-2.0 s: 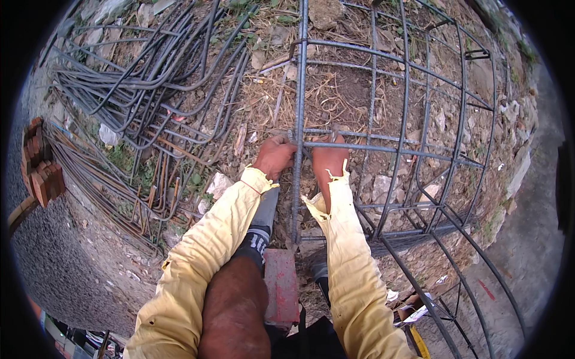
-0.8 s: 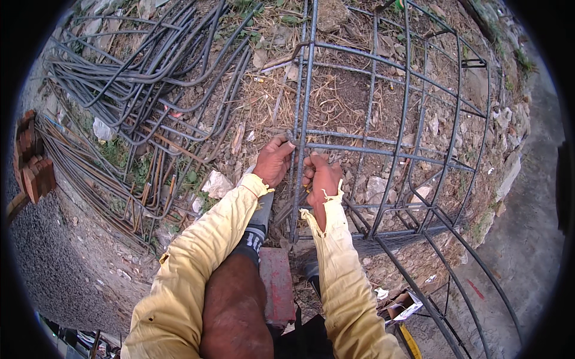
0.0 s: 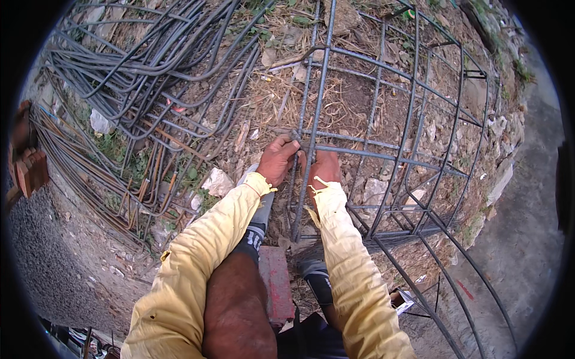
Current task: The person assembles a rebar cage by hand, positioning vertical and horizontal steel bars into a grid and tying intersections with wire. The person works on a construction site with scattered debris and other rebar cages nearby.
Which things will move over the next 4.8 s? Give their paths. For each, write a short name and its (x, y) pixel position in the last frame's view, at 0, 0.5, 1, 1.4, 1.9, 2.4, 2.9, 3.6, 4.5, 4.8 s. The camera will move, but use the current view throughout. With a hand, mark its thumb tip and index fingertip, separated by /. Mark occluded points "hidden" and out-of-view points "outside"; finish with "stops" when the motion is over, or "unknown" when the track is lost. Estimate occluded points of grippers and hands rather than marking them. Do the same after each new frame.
metal tying pincers: hidden hidden hidden (333, 186) (339, 199) (338, 197) (338, 194) (327, 183) stops
thin piece of tie wire: (302, 147) (301, 145) (300, 143) (316, 156) (317, 159) (316, 159) (316, 159) hidden hidden hidden
right hand: (306, 157)/(311, 146) (308, 151)/(306, 150) (306, 157)/(311, 157) (335, 168)/(344, 161) (334, 188)/(336, 176) (331, 182)/(328, 175) (327, 177)/(321, 167) (322, 188)/(335, 192) (323, 196)/(333, 195) (324, 197)/(330, 198)

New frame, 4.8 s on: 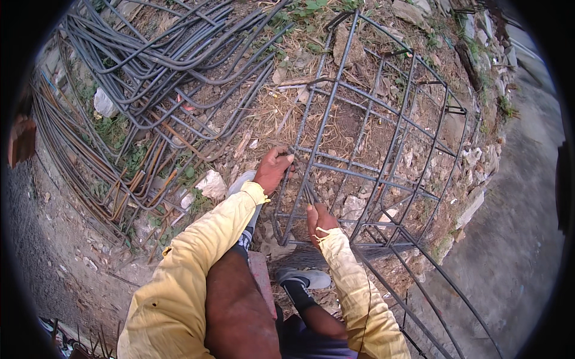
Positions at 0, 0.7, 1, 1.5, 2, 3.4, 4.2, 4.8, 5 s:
metal tying pincers: (311, 196) (317, 199) (317, 207) (317, 208) (319, 202) (316, 208) (319, 203) (311, 204) (317, 217)
right hand: (311, 208)/(315, 210) (312, 208)/(321, 208) (325, 199)/(311, 212) (334, 192)/(308, 205) (329, 193)/(315, 214) (319, 193)/(319, 207) (324, 195)/(322, 217) (311, 199)/(303, 211) (310, 204)/(302, 215)

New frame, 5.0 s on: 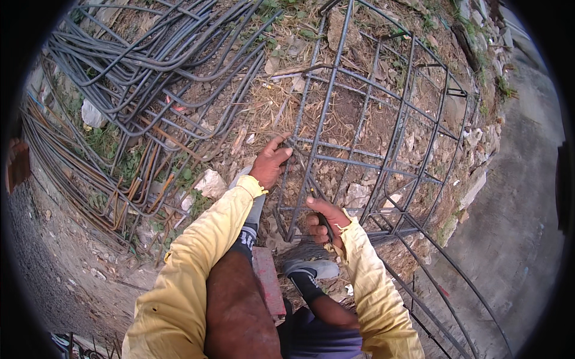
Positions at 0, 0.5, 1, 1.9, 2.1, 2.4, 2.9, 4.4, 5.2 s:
metal tying pincers: (320, 208) (303, 203) (287, 189) (316, 238) (309, 275) (313, 281) (321, 278) hidden hidden
thin piece of tie wire: hidden hidden hidden hidden hidden hidden hidden (277, 179) (287, 201)
left hand: (289, 151)/(288, 135) (285, 150)/(285, 133) (281, 147)/(280, 131) (275, 158)/(279, 162) (290, 154)/(296, 160) (281, 165)/(281, 170) (294, 165)/(294, 173) (275, 154)/(281, 158) (277, 176)/(281, 177)
right hand: (311, 196)/(304, 207) (320, 193)/(300, 207) (306, 200)/(309, 193) (320, 257)/(315, 251) (312, 293)/(312, 286) (325, 298)/(324, 292) (340, 291)/(338, 286) (283, 187)/(279, 180) (296, 218)/(292, 216)

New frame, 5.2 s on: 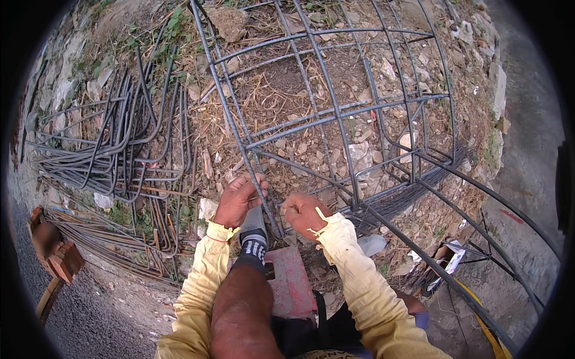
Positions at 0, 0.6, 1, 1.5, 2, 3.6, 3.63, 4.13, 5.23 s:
thin piece of tie wire: (274, 197) (308, 294) outside outside (404, 353) (332, 204) (340, 203) (322, 176) (312, 178)
left hand: (254, 178)/(260, 177) (206, 319)/(194, 272) outside outside (394, 358)/(395, 352) (316, 194)/(314, 193) (314, 191)/(310, 188) (307, 172)/(302, 163) (297, 181)/(290, 178)
right hand: (287, 211)/(286, 209) (317, 297)/(312, 294) (322, 355)/(323, 346) outside outside (346, 209)/(343, 202) (347, 206)/(344, 199) (339, 180)/(336, 174) (330, 183)/(332, 178)

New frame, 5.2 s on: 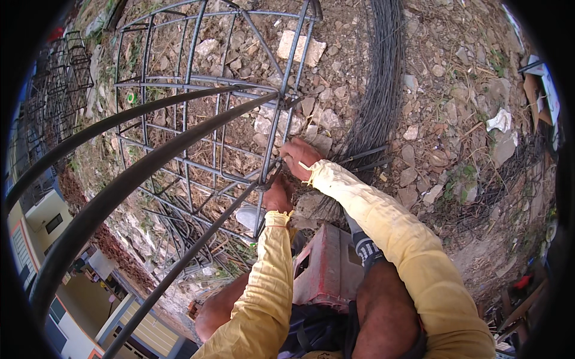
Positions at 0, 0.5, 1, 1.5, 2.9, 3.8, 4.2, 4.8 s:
left hand: (278, 175)/(278, 174) (263, 165)/(262, 166) (263, 174)/(263, 171) (281, 179)/(274, 170) (288, 178)/(281, 169) (274, 176)/(272, 173) (260, 160)/(259, 161) (252, 158)/(254, 162)
right hand: (287, 158)/(284, 154) (283, 153)/(280, 150) (293, 143)/(291, 136) (285, 147)/(282, 139) (276, 143)/(278, 141) (272, 139)/(276, 137) (287, 155)/(280, 151) (283, 159)/(279, 156)

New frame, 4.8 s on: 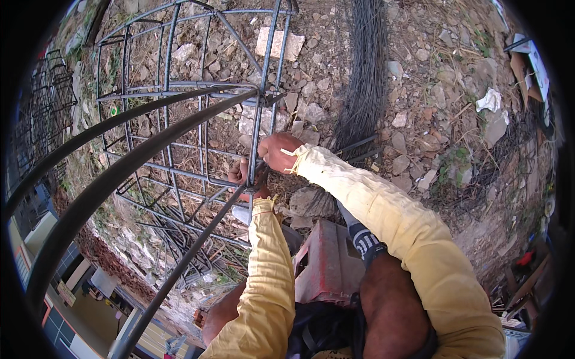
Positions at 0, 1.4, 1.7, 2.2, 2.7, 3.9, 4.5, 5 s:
thin piece of tie wire: (260, 164) (274, 164) (274, 163) (274, 165) (273, 161) (272, 170) (277, 151) (279, 157)
left hand: (238, 161)/(241, 164) (271, 166)/(264, 156) (273, 163)/(266, 155) (272, 165)/(264, 155) (276, 165)/(267, 156) (263, 176)/(261, 170) (265, 168)/(261, 163) (266, 165)/(264, 161)
right hand: (269, 159)/(266, 156) (285, 164)/(282, 159) (285, 164)/(282, 159) (283, 171)/(283, 167) (273, 158)/(285, 164) (290, 184)/(284, 174) (292, 134)/(294, 132) (294, 149)/(296, 145)

